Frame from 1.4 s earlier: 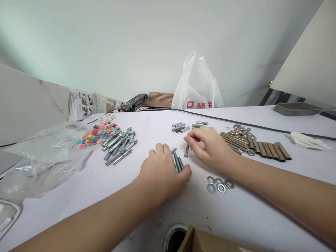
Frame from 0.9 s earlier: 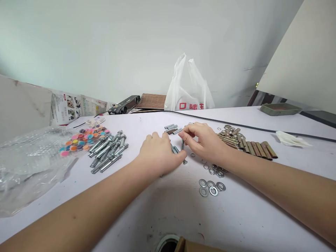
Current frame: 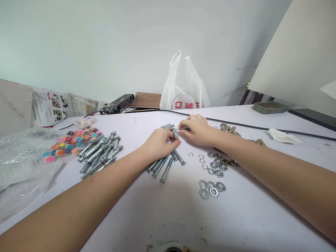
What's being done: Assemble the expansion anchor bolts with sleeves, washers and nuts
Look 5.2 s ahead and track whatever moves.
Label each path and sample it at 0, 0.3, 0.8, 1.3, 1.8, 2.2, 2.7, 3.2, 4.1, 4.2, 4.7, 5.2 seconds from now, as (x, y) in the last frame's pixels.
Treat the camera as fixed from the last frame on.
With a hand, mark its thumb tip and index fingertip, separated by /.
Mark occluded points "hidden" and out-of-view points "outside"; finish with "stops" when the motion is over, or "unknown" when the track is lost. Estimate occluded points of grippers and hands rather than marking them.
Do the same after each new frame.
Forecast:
silver expansion sleeve: (183, 130) (183, 125) (182, 124) (181, 123) (179, 134) (178, 138) stops
flat silver washer: (203, 184) (203, 184) (203, 184) (203, 184) (203, 184) (200, 183) (195, 168) (196, 169) (178, 131) (178, 133) stops
thin spring washer: (191, 155) (191, 155) (191, 155) (191, 155) (191, 155) (191, 155) (190, 156) (186, 146) (179, 130) (179, 132) stops
right hand: (180, 130)/(181, 132) (185, 124)/(183, 126) (183, 126)/(180, 126) (180, 127)/(177, 128) (183, 128)/(181, 126) (203, 191)/(208, 185) (193, 157)/(198, 158) (199, 172)/(204, 171) (180, 131)/(180, 130) (178, 134)/(179, 134) (180, 130)/(179, 133) (210, 160)/(218, 157)

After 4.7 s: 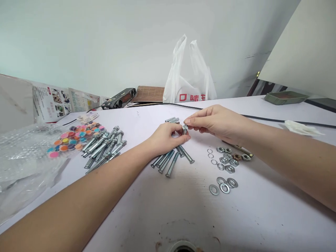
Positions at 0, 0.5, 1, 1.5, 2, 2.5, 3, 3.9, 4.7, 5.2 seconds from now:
silver anchor bolt: (185, 131) (185, 131) (185, 131) (184, 132) (184, 131) (183, 130) (183, 130) hidden (144, 110) hidden
silver expansion sleeve: (185, 132) (185, 131) (185, 132) (184, 132) (184, 132) (183, 131) (183, 131) hidden (144, 110) hidden
flat silver washer: (185, 127) (184, 129) (185, 129) (184, 130) (184, 129) (183, 127) (183, 127) hidden (146, 103) hidden
silver hex nut: (220, 149) (220, 151) (186, 127) (184, 129) (184, 128) (183, 125) (183, 126) (183, 127) (146, 100) hidden
left hand: (191, 137)/(186, 141) (191, 137)/(188, 140) (192, 137)/(187, 141) (191, 137)/(182, 142) (191, 137)/(185, 142) (190, 137)/(178, 143) (191, 137)/(179, 143) unknown
right hand: (187, 123)/(186, 127) (220, 155)/(228, 151) (192, 129)/(188, 127) (192, 128)/(182, 131) (188, 126)/(195, 128) (201, 103)/(215, 135) (212, 97)/(224, 132) (197, 108)/(185, 128) (191, 134)/(191, 146) (195, 131)/(194, 139)

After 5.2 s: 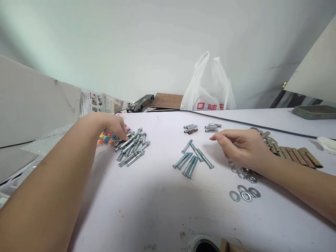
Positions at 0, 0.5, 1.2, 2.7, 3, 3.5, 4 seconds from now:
silver anchor bolt: (187, 146) (187, 146) (192, 132) (204, 136) stops
silver expansion sleeve: (211, 130) (211, 130) (213, 130) (204, 135) stops
flat silver washer: (235, 196) (235, 196) (235, 196) (235, 196) (235, 196) (231, 197) (230, 186)
right hand: (218, 138)/(215, 145) (232, 133)/(250, 142) (222, 133)/(224, 136) (221, 140)/(229, 142) (224, 155)/(240, 159) (232, 190)/(244, 195) (233, 192)/(233, 186)

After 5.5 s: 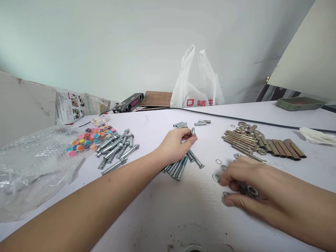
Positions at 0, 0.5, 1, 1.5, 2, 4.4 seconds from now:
flat silver washer: hidden (216, 172) (215, 174) (194, 130) (193, 129) (192, 133)

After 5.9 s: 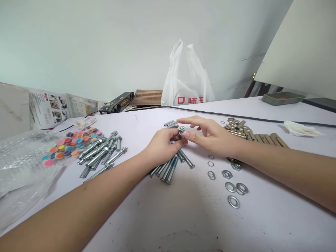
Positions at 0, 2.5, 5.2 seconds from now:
silver expansion sleeve: (182, 136) (186, 141) hidden
silver hex nut: (182, 129) (186, 134) hidden
left hand: (187, 140)/(182, 145) (192, 146)/(188, 148) (131, 152)/(124, 149)

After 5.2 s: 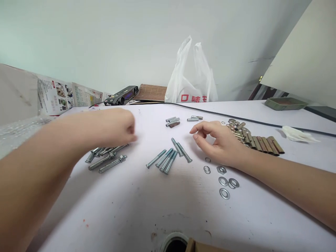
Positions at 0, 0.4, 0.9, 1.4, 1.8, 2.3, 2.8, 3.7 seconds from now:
silver anchor bolt: (164, 157) (165, 157) (173, 127) (181, 130) (182, 128) (181, 130) (180, 130) (178, 129)
silver expansion sleeve: (193, 120) (193, 120) (194, 119) (195, 117) (183, 119) (181, 128) stops
left hand: (134, 142)/(129, 139) (163, 162)/(154, 164) (181, 130)/(176, 132) (186, 130)/(182, 130) (184, 133)/(182, 132) (183, 137)/(182, 135) (184, 135)/(183, 129) (184, 132)/(182, 133)
right hand: (196, 139)/(192, 138) (205, 127)/(206, 134) (202, 123)/(199, 120) (191, 114)/(195, 122) (185, 114)/(185, 121) (203, 153)/(201, 150) (213, 162)/(213, 163) (225, 179)/(225, 181)

